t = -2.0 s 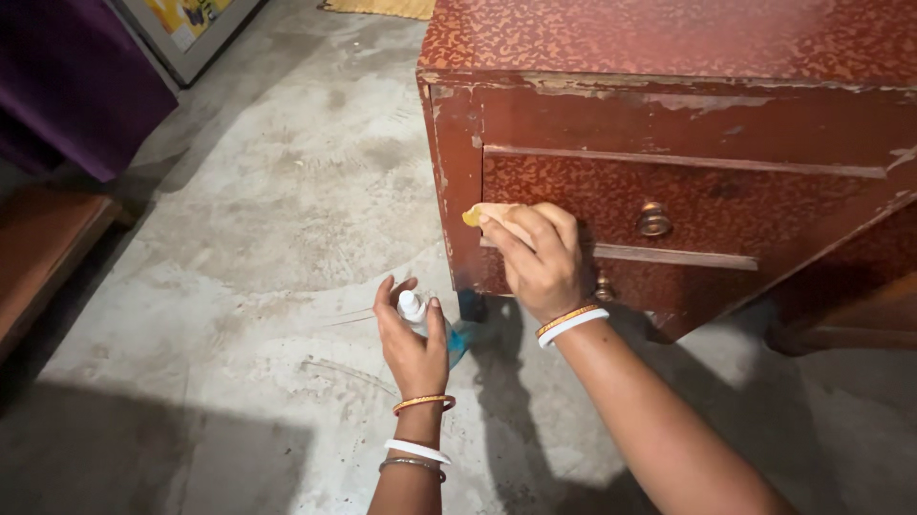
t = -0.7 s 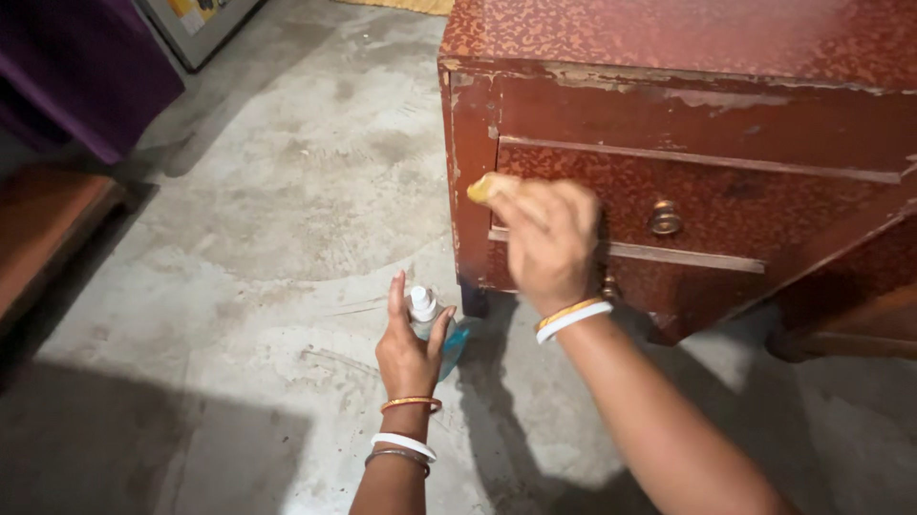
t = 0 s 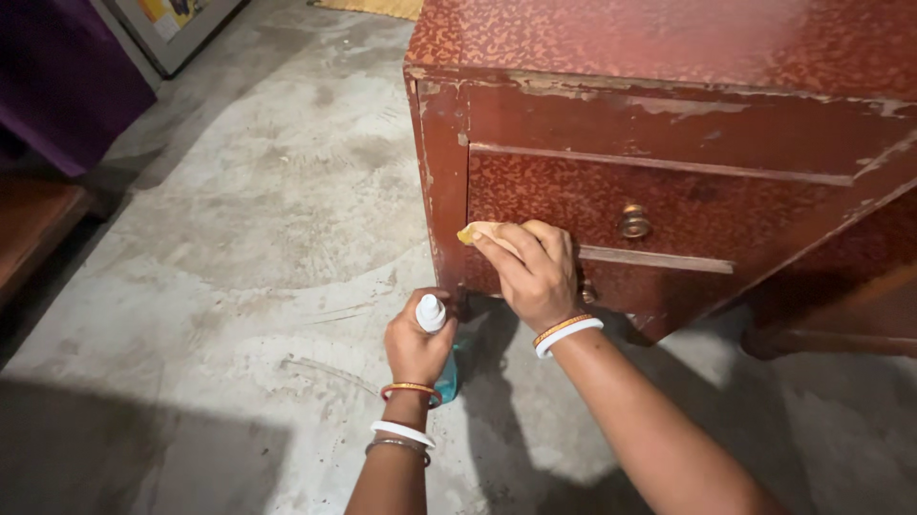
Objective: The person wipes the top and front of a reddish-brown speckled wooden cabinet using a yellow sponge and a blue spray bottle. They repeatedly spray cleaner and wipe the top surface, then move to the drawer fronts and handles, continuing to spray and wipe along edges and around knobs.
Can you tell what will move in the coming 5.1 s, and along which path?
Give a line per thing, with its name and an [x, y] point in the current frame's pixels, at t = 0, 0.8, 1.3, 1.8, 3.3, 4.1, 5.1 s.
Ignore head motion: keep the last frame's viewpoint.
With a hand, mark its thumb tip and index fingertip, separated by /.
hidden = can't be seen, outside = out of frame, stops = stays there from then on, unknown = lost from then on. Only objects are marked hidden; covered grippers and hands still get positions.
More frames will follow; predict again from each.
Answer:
yellow sponge: [486, 235] [490, 230] [467, 200] [439, 222] [467, 220] [489, 158] [514, 186]
blue spray bottle: [440, 353] [463, 348] [443, 357] [434, 358] [435, 362] [444, 360] [455, 360]
left hand: [452, 313]/[446, 300] [449, 219]/[473, 248] [435, 221]/[451, 254] [427, 228]/[442, 256] [425, 229]/[440, 262] [443, 234]/[452, 266] [459, 232]/[468, 263]
right hand: [497, 254]/[478, 235] [496, 258]/[485, 238] [484, 223]/[464, 200] [447, 252]/[438, 229] [482, 236]/[460, 218] [507, 171]/[490, 157] [531, 208]/[516, 190]

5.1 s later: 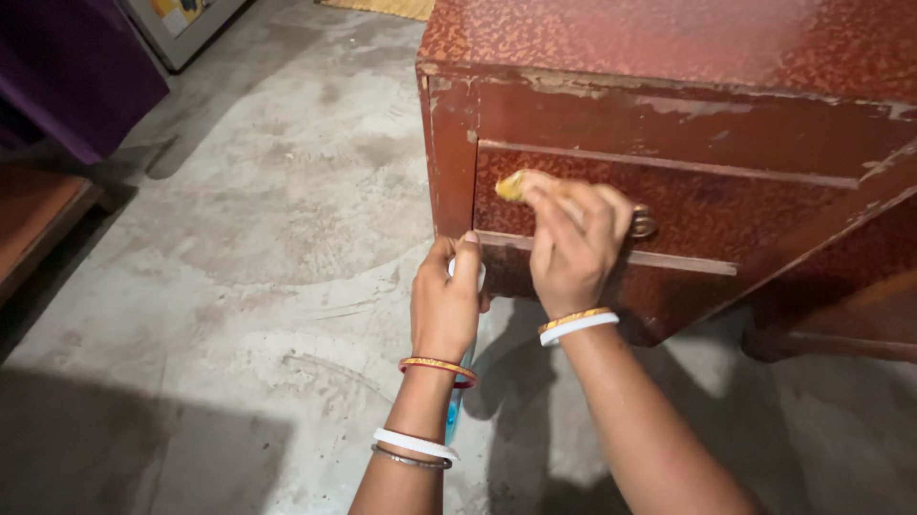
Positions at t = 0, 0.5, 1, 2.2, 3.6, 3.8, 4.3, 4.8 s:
yellow sponge: [526, 189] [527, 234] [514, 172] [562, 166] [656, 191] [683, 214] [683, 232] [655, 211]
blue spray bottle: [463, 360] [497, 281] [468, 365] [461, 385] stops
left hand: [471, 234]/[479, 264] [521, 232]/[517, 256] [475, 249]/[482, 268] [449, 234]/[428, 215] [482, 207]/[431, 192] stops
right hand: [543, 210]/[529, 192] [532, 257]/[523, 240] [532, 195]/[518, 173] [584, 183]/[566, 161] [678, 211]/[658, 191] [687, 219]/[682, 215] [687, 233]/[689, 226] [662, 227]/[659, 215]

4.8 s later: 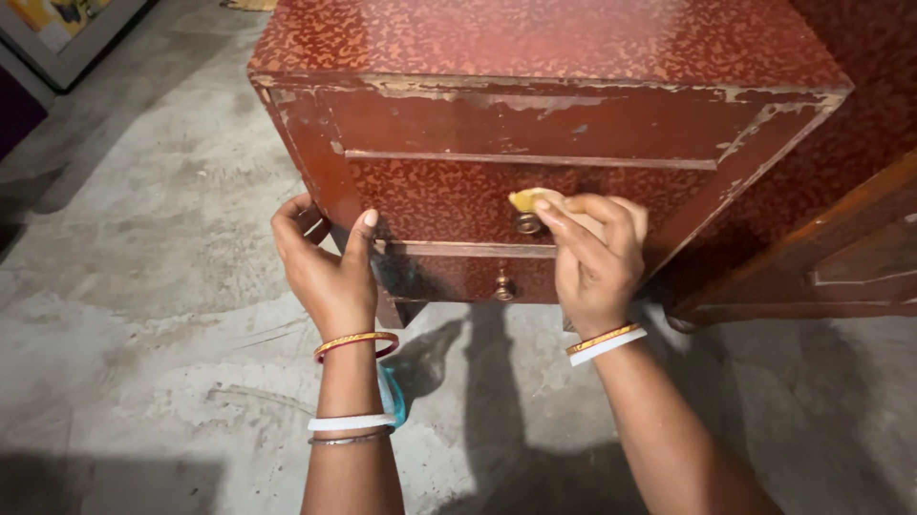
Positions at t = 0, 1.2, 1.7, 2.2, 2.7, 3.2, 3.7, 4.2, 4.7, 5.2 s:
yellow sponge: [540, 203] [482, 229] [570, 233] [557, 184] [488, 195] [596, 176] [659, 175] [571, 214] [664, 179] [604, 241]
right hand: [550, 219]/[542, 207] [491, 241]/[489, 230] [574, 242]/[575, 227] [569, 190]/[559, 177] [496, 213]/[472, 194] [612, 186]/[612, 163] [668, 190]/[673, 173] [579, 221]/[579, 228] [672, 192]/[678, 181] [609, 247]/[606, 244]

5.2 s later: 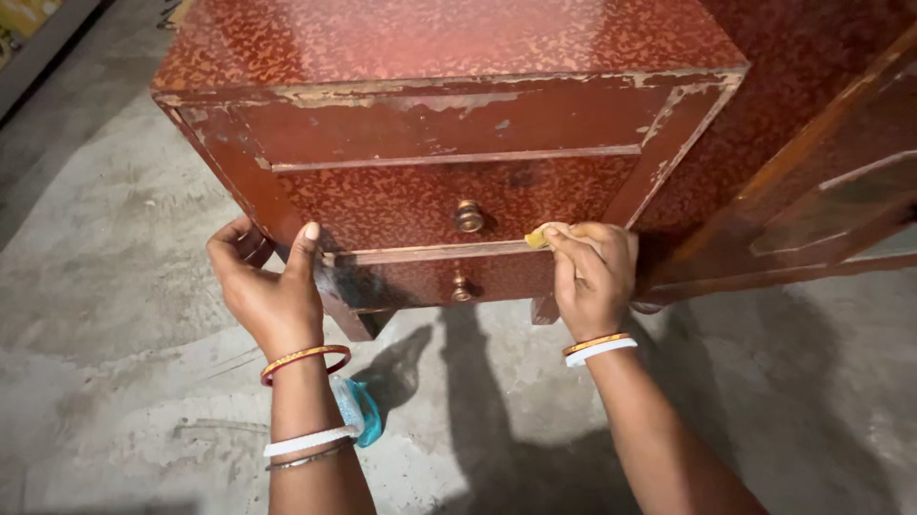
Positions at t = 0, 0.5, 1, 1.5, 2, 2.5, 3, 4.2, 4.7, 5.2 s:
yellow sponge: [547, 236] [613, 165] [596, 201] [590, 220] [506, 250] [526, 255] [458, 256] [471, 254] [349, 262] [540, 256]
blue spray bottle: [352, 408] [352, 408] [352, 408] [352, 408] [352, 408] [352, 408] [352, 408] [351, 394] [372, 391] [434, 368]
left hand: [316, 226]/[253, 225] [319, 225]/[257, 224] [317, 225]/[255, 225] [320, 226]/[260, 226] [317, 229]/[255, 230] [316, 231]/[261, 225] [289, 269]/[262, 244] [344, 357]/[313, 340] [364, 341]/[336, 327] [451, 313]/[420, 292]
right hand: [554, 241]/[549, 239] [622, 170]/[627, 167] [604, 204]/[602, 208] [591, 221]/[594, 221] [517, 266]/[503, 251] [539, 262]/[524, 248] [468, 262]/[456, 248] [477, 262]/[469, 245] [363, 275]/[345, 253] [552, 264]/[540, 244]

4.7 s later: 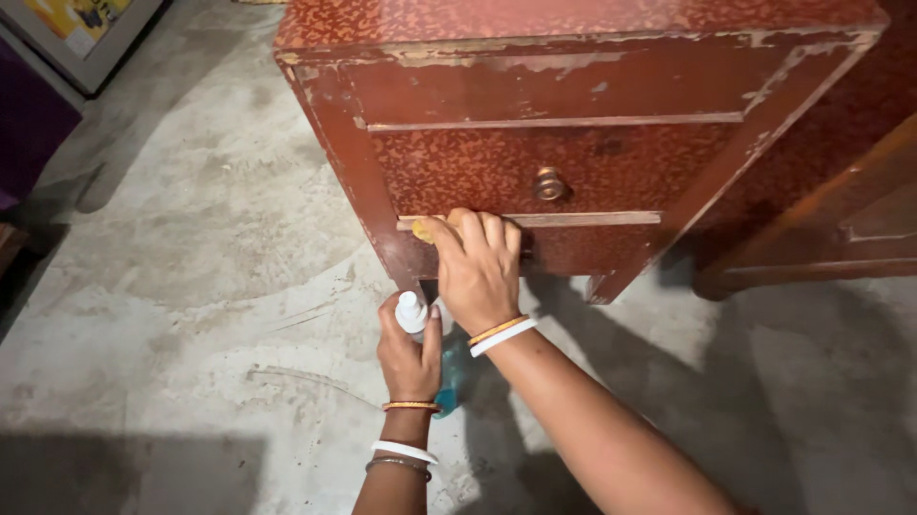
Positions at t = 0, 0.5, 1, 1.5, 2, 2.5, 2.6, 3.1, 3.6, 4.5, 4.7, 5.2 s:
yellow sponge: [428, 230] [619, 233] [613, 259] [622, 251] [593, 264] [637, 238] [628, 248] [631, 279] [622, 247] [598, 263] [598, 265] [586, 241]
blue spray bottle: [436, 360] [501, 341] [575, 365] [612, 378] [612, 368] [602, 363] [595, 363] [583, 358] [571, 344] stops
left hand: [432, 310]/[405, 295] [524, 286]/[494, 265] [617, 310]/[574, 257] [666, 305]/[649, 263] [669, 284]/[646, 248] [661, 291]/[637, 256] [652, 298]/[630, 264] [624, 299]/[604, 269] [612, 313]/[587, 285] [599, 325]/[583, 297] [596, 327]/[580, 299] [594, 329]/[576, 301]
right hand: [440, 244]/[426, 221] [631, 243]/[620, 221] [617, 276]/[614, 263] [630, 268]/[626, 250] [627, 274]/[630, 257] [645, 251]/[642, 237] [637, 261]/[633, 248] [636, 289]/[626, 281] [630, 254]/[620, 247] [606, 275]/[593, 260] [604, 274]/[593, 262] [600, 254]/[591, 241]

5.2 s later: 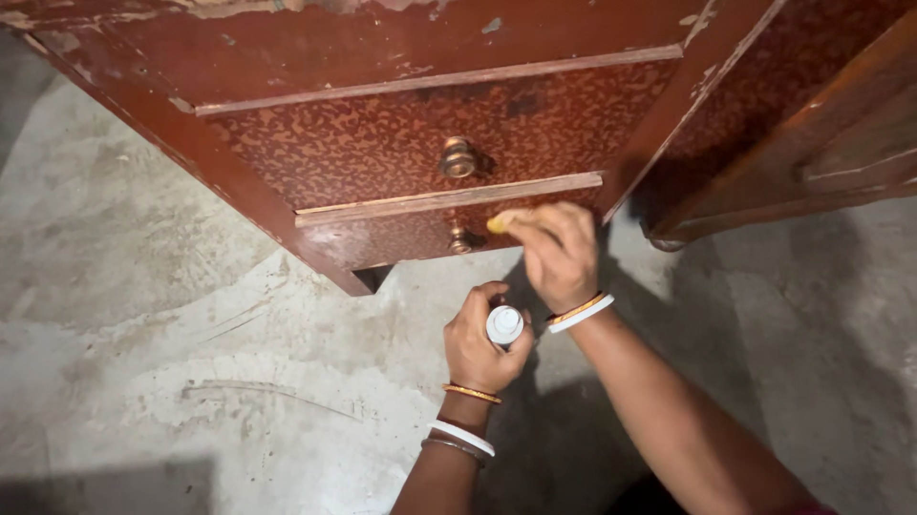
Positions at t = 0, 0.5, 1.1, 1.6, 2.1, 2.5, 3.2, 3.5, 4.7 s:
yellow sponge: [509, 222] [501, 223] [494, 242] [483, 213] [489, 233] [513, 241] [520, 243] [538, 234] [553, 215]
right hand: [525, 234]/[512, 222] [518, 235]/[505, 222] [493, 267]/[483, 245] [500, 222]/[487, 211] [488, 245]/[478, 234] [518, 250]/[503, 240] [534, 260]/[514, 244] [553, 242]/[540, 234] [564, 221]/[557, 213]

